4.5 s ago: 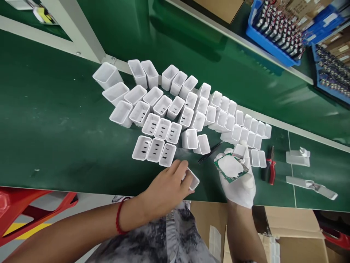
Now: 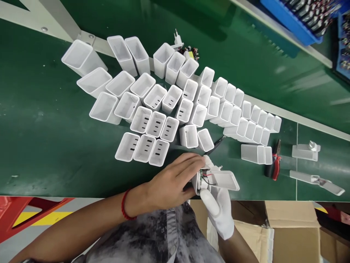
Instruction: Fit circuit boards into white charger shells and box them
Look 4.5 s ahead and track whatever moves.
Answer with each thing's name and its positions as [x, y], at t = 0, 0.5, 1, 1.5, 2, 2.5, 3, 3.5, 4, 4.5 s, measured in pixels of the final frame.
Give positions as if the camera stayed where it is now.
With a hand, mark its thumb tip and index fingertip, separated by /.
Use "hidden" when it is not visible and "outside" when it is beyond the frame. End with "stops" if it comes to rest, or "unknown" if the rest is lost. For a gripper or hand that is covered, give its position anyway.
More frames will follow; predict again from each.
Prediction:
white charger shell: [201, 181] [197, 194] [193, 180] [199, 179] [207, 176] [312, 193] [300, 164] outside [288, 103] [288, 103]
circuit board with plug cap: [204, 179] [206, 179] [196, 182] [201, 180] [211, 168] hidden hidden hidden hidden hidden
white charger shell: [205, 140] [205, 140] [205, 140] [205, 140] [205, 140] [205, 140] [205, 140] [207, 138] [205, 146] [199, 170]
circuit board with plug cap: [191, 53] [191, 53] [191, 53] [191, 53] [191, 53] [191, 53] [191, 53] [191, 53] [296, 76] outside
left hand: [198, 182]/[211, 162] [201, 188]/[214, 171] [191, 181]/[202, 167] [195, 180]/[207, 166] [205, 182]/[215, 164] [233, 191]/[247, 172] [220, 167]/[228, 159] [205, 154]/[214, 146] [198, 153]/[203, 156] [188, 167]/[207, 162]
right hand: [199, 189]/[201, 161] [202, 184]/[197, 165] [192, 183]/[192, 159] [200, 178]/[196, 159] [204, 190]/[220, 164] [307, 170]/[284, 156] [322, 157]/[291, 148] [255, 54]/[267, 34] [275, 84]/[280, 80] [325, 73]/[302, 76]

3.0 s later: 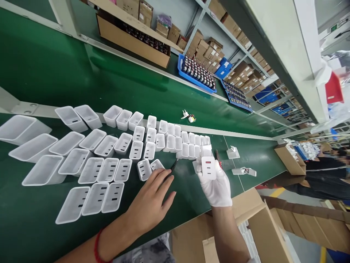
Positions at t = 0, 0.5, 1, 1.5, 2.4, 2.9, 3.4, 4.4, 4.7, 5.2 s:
white charger shell: [208, 167] [184, 99] [181, 139] stops
white charger shell: [157, 166] [159, 167] [160, 174] [158, 199] [149, 204] [152, 204] [151, 204] [151, 203] [151, 203] [155, 201]
circuit board with plug cap: [191, 118] [191, 118] [204, 122] [209, 120] [170, 198] [174, 199] [170, 202] [168, 204] stops
left hand: [172, 188]/[175, 179] [160, 182]/[166, 171] [155, 183]/[161, 184] [149, 201]/[164, 188] [151, 215]/[147, 189] [159, 219]/[147, 204] [152, 213]/[158, 189] [151, 214]/[157, 186] [151, 214]/[157, 187] [151, 211]/[158, 187]
right hand: [216, 159]/[204, 158] [178, 106]/[181, 96] [201, 117]/[202, 114] [212, 113]/[207, 113] [162, 220]/[175, 181] [163, 223]/[192, 183] [162, 223]/[188, 179] [168, 211]/[172, 181] [167, 210]/[168, 181] [162, 209]/[175, 175]

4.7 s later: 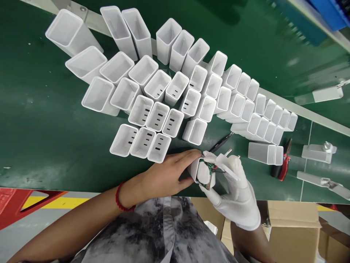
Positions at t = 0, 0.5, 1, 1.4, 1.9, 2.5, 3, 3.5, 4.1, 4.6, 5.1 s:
white charger shell: [195, 169] [199, 170] [199, 169] [198, 170] [201, 168] [197, 174] [200, 170] [219, 183] [218, 185] [214, 177] [238, 185]
circuit board with plug cap: [205, 173] [204, 171] [203, 165] [203, 166] [202, 166] [202, 172] [203, 168] hidden hidden hidden hidden
left hand: [190, 177]/[203, 155] [191, 175]/[204, 156] [192, 174]/[204, 154] [192, 173]/[204, 153] [190, 172]/[202, 154] [187, 177]/[207, 158] [196, 174]/[205, 157] [223, 197]/[233, 169] [219, 196]/[232, 170] [194, 197]/[201, 172] [184, 186]/[189, 169]
right hand: [209, 183]/[234, 161] [210, 185]/[236, 153] [202, 171]/[204, 155] [201, 172]/[204, 155] [218, 182]/[220, 160] [204, 175]/[202, 157] [194, 185]/[213, 176] [222, 173]/[208, 152] [227, 173]/[213, 163] [214, 183]/[232, 184] [231, 190]/[251, 190]

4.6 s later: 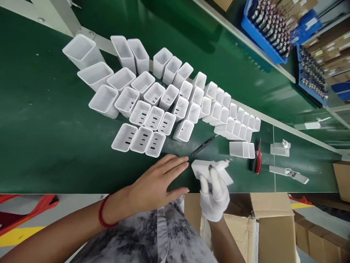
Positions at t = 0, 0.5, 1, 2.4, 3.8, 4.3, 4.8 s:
white charger shell: [202, 170] [224, 177] [220, 169] [218, 167] [258, 88] [245, 70] [261, 83]
circuit board with plug cap: hidden hidden hidden [200, 11] [200, 11] [200, 11] [228, 20]
left hand: [187, 188]/[191, 164] [177, 179]/[181, 163] [177, 175]/[182, 164] [177, 173]/[185, 165] [173, 187]/[185, 173] unknown
right hand: [203, 177]/[217, 172] [218, 182]/[232, 176] [217, 175]/[224, 170] [222, 174]/[233, 166] [255, 96]/[274, 78] [238, 73]/[243, 71] [207, 63]/[214, 65]

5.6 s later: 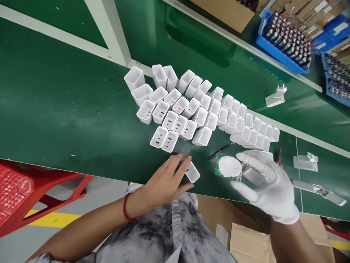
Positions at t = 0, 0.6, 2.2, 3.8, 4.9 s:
white charger shell: [191, 172] [194, 167] [198, 167] [199, 176] [202, 170]
circuit board with plug cap: [229, 167] [212, 174] [197, 163] hidden hidden
left hand: [191, 184]/[192, 160] [197, 182]/[198, 153] [199, 180]/[197, 156] [187, 170]/[192, 153] [189, 168]/[194, 162]
right hand: [229, 177]/[236, 157] [214, 180]/[218, 164] [212, 185]/[211, 166] [196, 181]/[209, 174] [202, 174]/[207, 161]

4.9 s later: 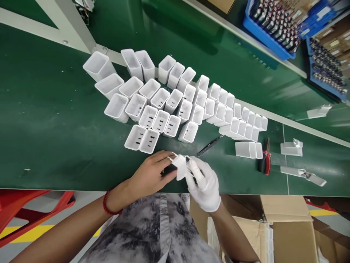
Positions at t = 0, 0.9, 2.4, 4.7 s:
white charger shell: [189, 169] [216, 152] [194, 171] [188, 173]
black tweezers: [209, 145] [209, 145] [237, 205] hidden
left hand: [175, 168]/[181, 161] [179, 174]/[182, 151] [191, 178]/[202, 159] [186, 179]/[197, 165]
right hand: [190, 173]/[193, 160] [226, 154]/[221, 143] [214, 197]/[227, 195] unknown

